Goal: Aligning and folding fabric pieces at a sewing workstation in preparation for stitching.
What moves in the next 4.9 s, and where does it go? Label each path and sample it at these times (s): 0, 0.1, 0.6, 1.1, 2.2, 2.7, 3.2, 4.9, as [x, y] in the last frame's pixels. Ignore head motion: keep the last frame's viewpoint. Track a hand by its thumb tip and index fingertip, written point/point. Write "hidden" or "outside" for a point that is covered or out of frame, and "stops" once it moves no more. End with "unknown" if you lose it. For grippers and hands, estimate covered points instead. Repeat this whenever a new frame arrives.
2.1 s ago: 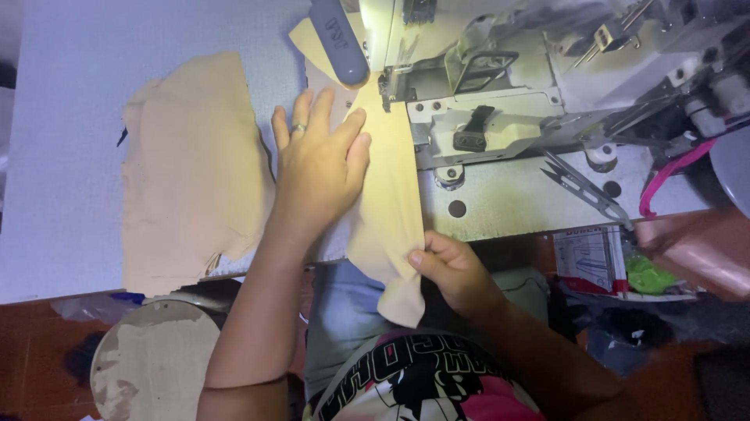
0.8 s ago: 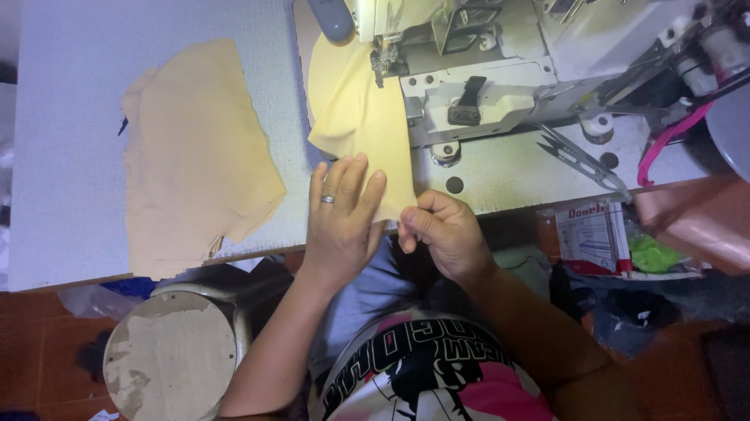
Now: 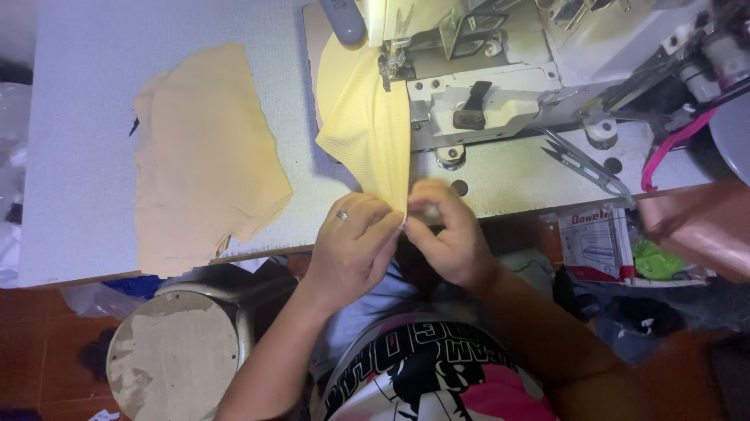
pale yellow fabric piece: [368, 123] [366, 122] [365, 117] [360, 84] [326, 5] outside outside outside
left hand: [401, 224]/[402, 217] [409, 234]/[398, 226] [380, 137]/[364, 118] [361, 87]/[353, 60] [347, 5]/outside unknown
right hand: [404, 217]/[408, 201] [397, 225]/[399, 206] [403, 226]/[395, 220] [400, 151]/[396, 149] [439, 171]/[436, 163] [433, 163]/[431, 156] [433, 169]/[432, 164] [434, 170]/[433, 166]

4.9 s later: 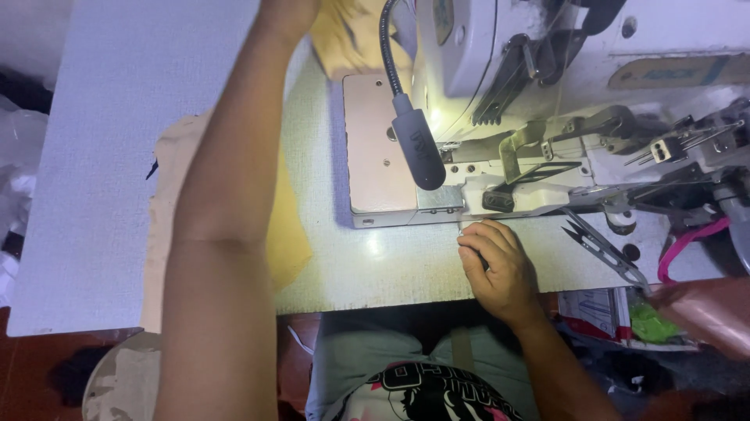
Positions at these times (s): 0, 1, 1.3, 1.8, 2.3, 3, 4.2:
pale yellow fabric piece: [352, 41] [382, 29] [381, 50] hidden hidden hidden hidden
pale yellow fabric piece: [170, 199] [170, 199] [170, 199] [225, 214] [214, 216] [309, 325] [440, 271]
left hand: outside [342, 22]/[347, 23] [276, 153]/[273, 160] [306, 252]/[303, 258] [268, 268]/[276, 266] [190, 287]/[197, 278] [378, 316]/[376, 301]
right hand: [462, 249]/[460, 242] [465, 252]/[461, 246] [465, 259]/[462, 250] [463, 261]/[462, 254] [327, 277]/[313, 266] [405, 295]/[383, 289] [460, 311]/[463, 285]

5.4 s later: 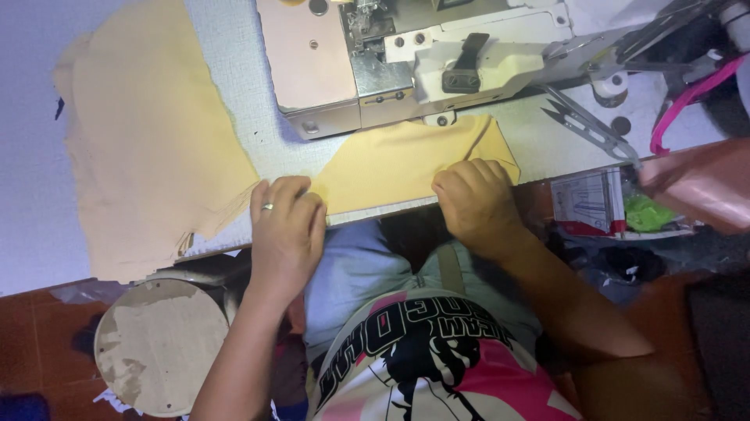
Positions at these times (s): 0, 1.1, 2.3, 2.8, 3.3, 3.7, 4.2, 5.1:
pale yellow fabric piece: [404, 164] [370, 174] [387, 153] [384, 155] [372, 153] [349, 96] [343, 95] [339, 96]
left hand: [324, 205]/[317, 204] [345, 59]/[346, 76] [425, 97]/[383, 48] [417, 95]/[379, 45] [336, 88]/[331, 54] [276, 26]/outside [374, 202]/[374, 168] [383, 234]/[386, 222]
right hand: [436, 183]/[437, 181] [392, 202]/[385, 203] [409, 189]/[401, 190] [396, 193]/[400, 189] [402, 212]/[400, 217] [382, 153]/[373, 148] [389, 196]/[389, 206] [395, 221]/[395, 228]

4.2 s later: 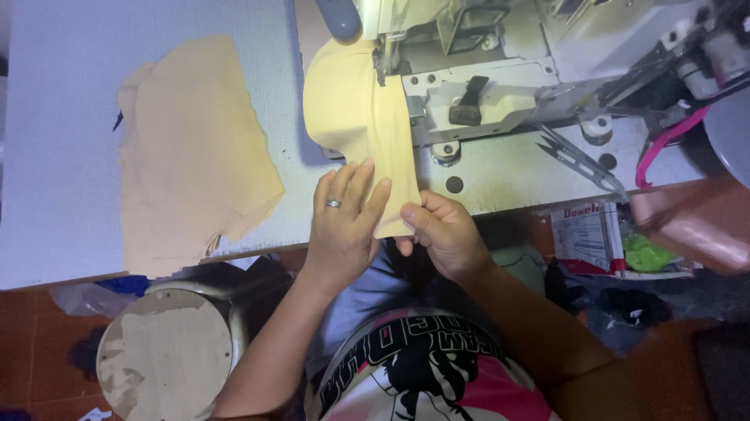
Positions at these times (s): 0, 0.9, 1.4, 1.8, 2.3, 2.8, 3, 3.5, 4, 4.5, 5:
pale yellow fabric piece: [363, 123] [361, 123] [358, 125] [367, 121] [355, 83] [349, 64] [350, 61] [334, 34] [337, 47] stops
pale yellow fabric piece: [197, 158] [197, 158] [197, 158] [197, 158] [197, 158] [197, 158] [197, 158] [197, 158] [195, 145] [191, 147] [192, 137]
left hand: [386, 212]/[387, 183] [393, 236]/[397, 226] [373, 199]/[376, 174] [374, 129]/[350, 107] [351, 77]/[338, 62] [338, 30]/[329, 2] [332, 25]/[317, 2] [301, 42]/[288, 40] [248, 198]/[247, 196] [268, 196]/[261, 198] [248, 204]/[247, 201]
right hand: [399, 209]/[398, 219] [404, 232]/[403, 238] [396, 246]/[386, 242] [405, 232]/[394, 224] [405, 153]/[392, 145] [387, 128]/[386, 101] [395, 154]/[397, 122] [427, 195]/[425, 182] [423, 194]/[426, 185] [431, 196]/[430, 190] [268, 191]/[252, 172]

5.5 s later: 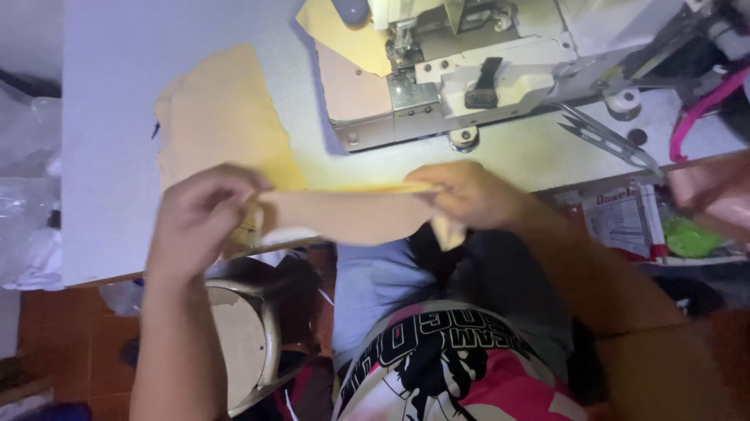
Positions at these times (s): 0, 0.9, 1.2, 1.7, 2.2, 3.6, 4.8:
pale yellow fabric piece: [352, 214] [483, 173] [475, 171] [461, 178] [454, 170] [428, 165] [370, 171]
left hand: [254, 203]/[258, 202] [401, 213]/[402, 202] [465, 218]/[454, 195] [431, 195]/[414, 178] [407, 176]/[400, 160] [365, 207]/[354, 212] [331, 117]/[323, 122]
right hand: [430, 199]/[402, 194] [481, 176]/[483, 153] [487, 174]/[484, 153] [479, 182]/[481, 163] [497, 160]/[500, 140] [456, 192]/[458, 192] [409, 221]/[405, 224]

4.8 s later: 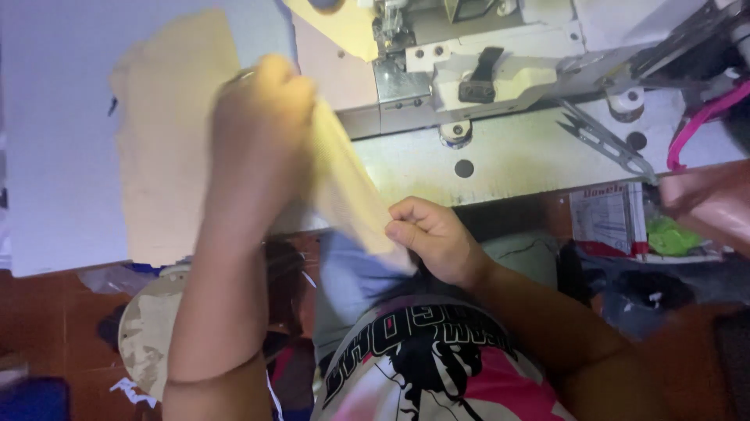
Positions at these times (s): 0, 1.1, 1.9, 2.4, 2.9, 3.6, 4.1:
pale yellow fabric piece: [346, 181] [392, 172] [400, 161] [402, 160] [402, 159] [406, 151] [401, 156]
left hand: [303, 116]/[294, 121] [432, 143]/[396, 88] [441, 113]/[403, 64] [441, 106]/[398, 59] [439, 113]/[392, 64] [442, 104]/[397, 55] [440, 103]/[398, 50]
right hand: [390, 229]/[386, 231] [405, 198]/[400, 201] [408, 180]/[402, 180] [421, 181]/[411, 177] [420, 183]/[412, 179] [423, 179]/[417, 179] [420, 178]/[413, 174]

